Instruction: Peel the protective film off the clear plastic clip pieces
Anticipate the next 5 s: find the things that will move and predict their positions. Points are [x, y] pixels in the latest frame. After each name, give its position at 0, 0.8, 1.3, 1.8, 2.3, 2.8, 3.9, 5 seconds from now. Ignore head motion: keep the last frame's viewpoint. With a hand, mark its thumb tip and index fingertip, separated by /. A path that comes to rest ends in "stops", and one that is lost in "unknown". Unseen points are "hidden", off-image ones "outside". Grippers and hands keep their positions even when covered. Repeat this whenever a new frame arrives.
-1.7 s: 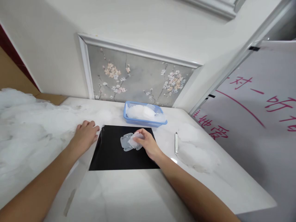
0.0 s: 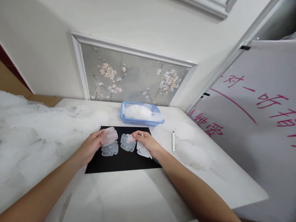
bunch of clear plastic clip pieces: [143, 149] [143, 153] [139, 158] [147, 152] [143, 151] [136, 156] [139, 154] [144, 157]
clear plastic clip piece: [109, 136] [114, 146] [117, 142] [127, 144] hidden hidden hidden hidden
clear plastic clip piece: [110, 149] [110, 149] [110, 149] [109, 148] [110, 148] [112, 149] [113, 145] [124, 145]
left hand: [108, 130]/[114, 132] [106, 128]/[120, 135] [109, 129]/[118, 134] [107, 146]/[110, 138] [113, 139]/[109, 142] [107, 129]/[115, 137] [112, 136]/[115, 134] [88, 129]/[89, 127]
right hand: [132, 134]/[132, 136] [134, 130]/[134, 139] [125, 144]/[126, 146] [132, 137]/[133, 138] [132, 132]/[135, 138] [124, 155]/[121, 139] [129, 140]/[130, 142] [130, 139]/[128, 139]

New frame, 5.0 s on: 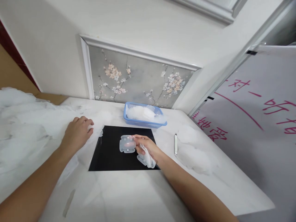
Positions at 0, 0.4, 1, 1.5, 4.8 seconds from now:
bunch of clear plastic clip pieces: [147, 157] [146, 157] [144, 151] [144, 156] [147, 154]
clear plastic clip piece: hidden hidden [118, 144] [120, 147] [131, 142]
left hand: [92, 127]/[94, 126] [91, 127]/[91, 130] [118, 135]/[117, 138] [120, 137]/[122, 136] [83, 148]/[83, 145]
right hand: [133, 138]/[131, 139] [133, 137]/[132, 140] [132, 137]/[141, 140] [131, 140]/[130, 137] [135, 142]/[134, 137]

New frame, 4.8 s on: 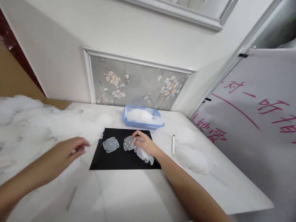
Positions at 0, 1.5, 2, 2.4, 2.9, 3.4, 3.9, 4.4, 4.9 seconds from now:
bunch of clear plastic clip pieces: [145, 154] [130, 152] [130, 151] [130, 151] [133, 155] [145, 154] [144, 154] [141, 154] [138, 158]
clear plastic clip piece: [111, 145] [118, 144] [119, 143] [119, 144] [118, 140] [127, 144] [128, 144] hidden hidden
clear plastic clip piece: hidden hidden hidden hidden hidden hidden [115, 143] [116, 144] [122, 144]
left hand: [85, 148]/[86, 146] [109, 130]/[121, 134] [108, 129]/[120, 133] [108, 128]/[120, 133] [113, 132]/[117, 134] [97, 131]/[96, 134] [114, 137]/[113, 140] [110, 131]/[120, 136] [113, 134]/[116, 134]
right hand: [134, 143]/[133, 139] [123, 155]/[121, 143] [123, 154]/[126, 144] [123, 154]/[126, 147] [127, 144]/[124, 145] [132, 141]/[131, 139] [132, 140]/[131, 139] [129, 143]/[133, 140] [128, 143]/[128, 145]

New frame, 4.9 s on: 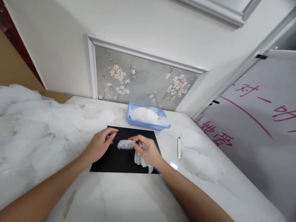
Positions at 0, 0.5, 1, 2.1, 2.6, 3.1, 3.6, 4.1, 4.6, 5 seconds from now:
bunch of clear plastic clip pieces: [143, 160] [152, 157] [152, 157] [135, 158] [145, 158] [152, 159] [149, 158] [136, 159] [149, 161] [152, 160]
clear plastic clip piece: [126, 144] [133, 146] [133, 147] hidden hidden hidden hidden hidden hidden hidden
clear plastic clip piece: hidden hidden [105, 130] [121, 146] [129, 149] [131, 146] [131, 146] hidden hidden hidden
clear plastic clip piece: hidden hidden hidden hidden hidden hidden [115, 143] [119, 145] [130, 147] [131, 149]
left hand: [116, 133]/[118, 132] [96, 130]/[98, 125] [105, 125]/[104, 127] [116, 135]/[120, 136] [107, 131]/[109, 129] [98, 124]/[99, 126] [114, 132]/[119, 134] [113, 130]/[123, 134] [102, 129]/[103, 125] [96, 129]/[98, 129]
right hand: [133, 143]/[132, 145] [137, 142]/[132, 138] [137, 141]/[133, 138] [127, 156]/[125, 137] [133, 142]/[134, 145] [141, 149]/[133, 141] [137, 144]/[133, 139] [127, 159]/[125, 140] [133, 143]/[130, 147] [136, 143]/[133, 147]

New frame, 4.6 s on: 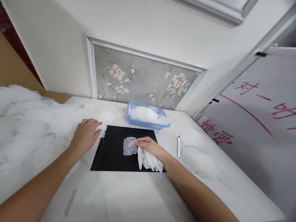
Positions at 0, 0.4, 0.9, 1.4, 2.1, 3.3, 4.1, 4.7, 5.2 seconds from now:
bunch of clear plastic clip pieces: [149, 160] [152, 159] [150, 159] [147, 153] [141, 161] [151, 160] [135, 155] [133, 147] [147, 156]
clear plastic clip piece: hidden hidden hidden [114, 142] [120, 144] [132, 146] hidden hidden hidden
clear plastic clip piece: hidden hidden hidden hidden hidden [116, 145] [119, 144] [121, 147] [131, 142]
left hand: [102, 129]/[103, 125] [96, 129]/[99, 129] [100, 130]/[93, 134] [115, 133]/[115, 133] [116, 129]/[121, 132] [117, 135]/[117, 137] [113, 130]/[123, 133] [116, 133]/[124, 136] [92, 122]/[94, 120]
right hand: [133, 143]/[130, 147] [136, 143]/[133, 146] [135, 143]/[133, 147] [138, 134]/[143, 143] [130, 146]/[128, 149] [136, 144]/[138, 149] [127, 154]/[126, 144] [128, 149]/[124, 148] [135, 141]/[134, 144]

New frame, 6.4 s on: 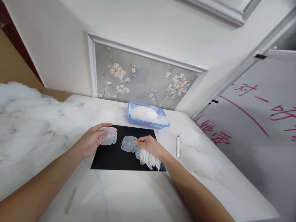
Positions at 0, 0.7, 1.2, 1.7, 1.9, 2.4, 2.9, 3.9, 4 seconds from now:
bunch of clear plastic clip pieces: [149, 158] [145, 154] [137, 150] [134, 143] [132, 153] [149, 157] [150, 158] [132, 151] [131, 152]
clear plastic clip piece: [108, 136] [112, 139] [115, 141] [117, 142] [120, 141] [129, 142] [129, 142] hidden hidden
clear plastic clip piece: hidden hidden hidden hidden hidden hidden [107, 133] [118, 141] [118, 141]
left hand: [110, 129]/[112, 125] [110, 127]/[116, 128] [110, 125]/[119, 129] [111, 125]/[121, 129] [114, 127]/[123, 132] [102, 130]/[101, 129] [109, 126]/[107, 130] [112, 126]/[121, 130] [112, 126]/[121, 130]
right hand: [134, 143]/[134, 147] [137, 139]/[143, 144] [129, 145]/[132, 147] [129, 146]/[122, 139] [130, 142]/[127, 143] [135, 143]/[133, 145] [135, 144]/[134, 146] [130, 146]/[127, 138] [128, 147]/[126, 139]

